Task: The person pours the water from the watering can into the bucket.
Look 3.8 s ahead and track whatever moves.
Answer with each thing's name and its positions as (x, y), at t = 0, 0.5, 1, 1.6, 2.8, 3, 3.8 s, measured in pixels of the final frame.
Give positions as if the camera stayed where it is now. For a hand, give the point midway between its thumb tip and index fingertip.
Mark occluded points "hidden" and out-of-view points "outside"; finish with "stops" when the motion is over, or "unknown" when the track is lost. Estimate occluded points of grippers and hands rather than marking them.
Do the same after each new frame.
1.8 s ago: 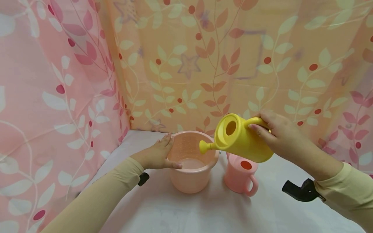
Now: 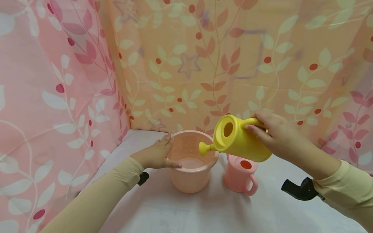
yellow watering can: (242, 138) (242, 138) (241, 138) hidden (236, 138) stops

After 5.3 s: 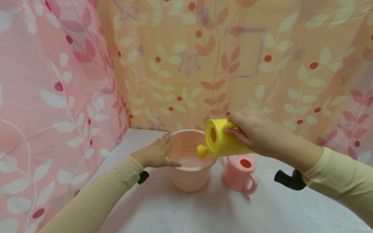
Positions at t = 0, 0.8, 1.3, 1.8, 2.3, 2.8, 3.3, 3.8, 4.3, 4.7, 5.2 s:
yellow watering can: (230, 138) (227, 138) (226, 137) (224, 137) (223, 137) (222, 136) (223, 135) (230, 134) (239, 133) (246, 135) (257, 140)
right hand: (229, 134) (226, 137) (225, 138) (223, 136) (222, 137) (222, 137) (222, 137) (229, 135) (239, 130) (250, 130) (265, 131)

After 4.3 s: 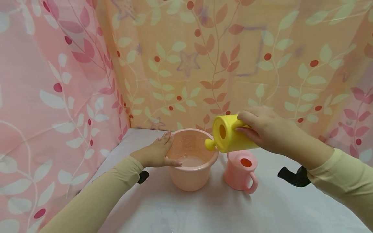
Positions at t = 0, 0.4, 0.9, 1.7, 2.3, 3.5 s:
yellow watering can: (238, 133) (246, 134) (256, 139) (280, 150) (286, 162) (283, 174)
right hand: (238, 130) (250, 130) (265, 130) (301, 143) (309, 160) (305, 173)

